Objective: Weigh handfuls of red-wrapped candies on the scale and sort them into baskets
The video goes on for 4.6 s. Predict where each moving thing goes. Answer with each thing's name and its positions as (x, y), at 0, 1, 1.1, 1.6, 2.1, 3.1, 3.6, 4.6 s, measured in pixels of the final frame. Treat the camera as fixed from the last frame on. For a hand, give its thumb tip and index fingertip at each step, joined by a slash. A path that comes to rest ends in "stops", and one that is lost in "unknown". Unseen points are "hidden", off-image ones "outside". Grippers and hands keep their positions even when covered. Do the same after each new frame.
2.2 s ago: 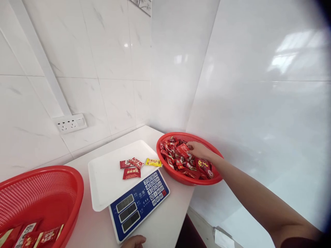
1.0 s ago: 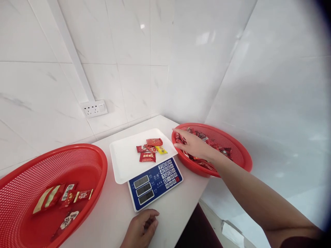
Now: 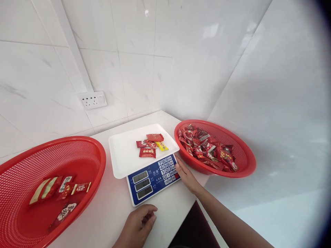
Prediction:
left hand: (155, 215)/(158, 212) (158, 213)/(161, 209) (158, 213)/(161, 209) (158, 214)/(161, 209) (159, 211)/(160, 208) (159, 207)/(159, 207) (159, 208)/(159, 207) (159, 211)/(159, 207)
right hand: (176, 163)/(173, 154) (175, 170)/(174, 156) (175, 169)/(174, 156) (176, 167)/(173, 157) (180, 167)/(174, 159) (182, 169)/(175, 162) stops

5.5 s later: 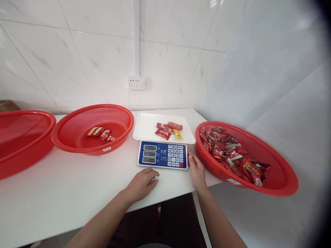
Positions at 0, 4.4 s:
left hand: (156, 180)/(160, 177) (87, 114)/(82, 109)

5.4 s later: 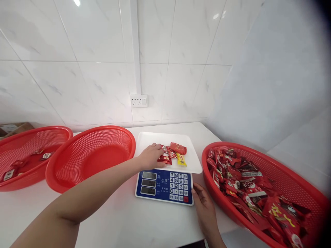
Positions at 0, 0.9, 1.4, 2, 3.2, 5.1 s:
red candy packet with pale lettering: (164, 159) (140, 151) (123, 146) stops
small dark red candy packet: (162, 148) (162, 148) (166, 149) hidden (122, 158) (122, 158)
left hand: (167, 166)/(164, 157) (136, 155)/(137, 140) (162, 151)/(168, 145) (137, 144)/(146, 140) (161, 157)/(170, 151) unknown
right hand: (192, 189)/(191, 182) (192, 189)/(191, 183) (192, 190)/(191, 182) (192, 189)/(191, 182) (192, 190)/(191, 182) (229, 168)/(232, 160)

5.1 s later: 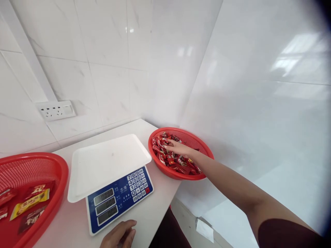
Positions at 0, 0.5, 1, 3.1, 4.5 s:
red candy with white checkered ends: hidden (168, 140) (156, 137) (128, 161) (128, 161)
wide crinkled red packet: hidden hidden hidden (169, 142) (97, 156)
right hand: (166, 147)/(167, 141) (169, 136)/(167, 136) (156, 130)/(155, 131) (170, 142)/(171, 142) (54, 213)/(59, 186)

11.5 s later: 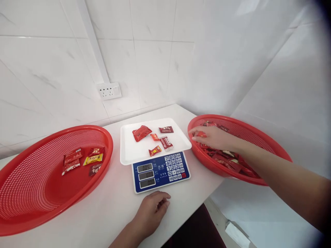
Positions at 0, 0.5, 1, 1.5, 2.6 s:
right hand: (194, 137)/(189, 134) (204, 136)/(200, 134) (210, 135)/(204, 134) (211, 134)/(209, 130) (193, 115)/(187, 113)

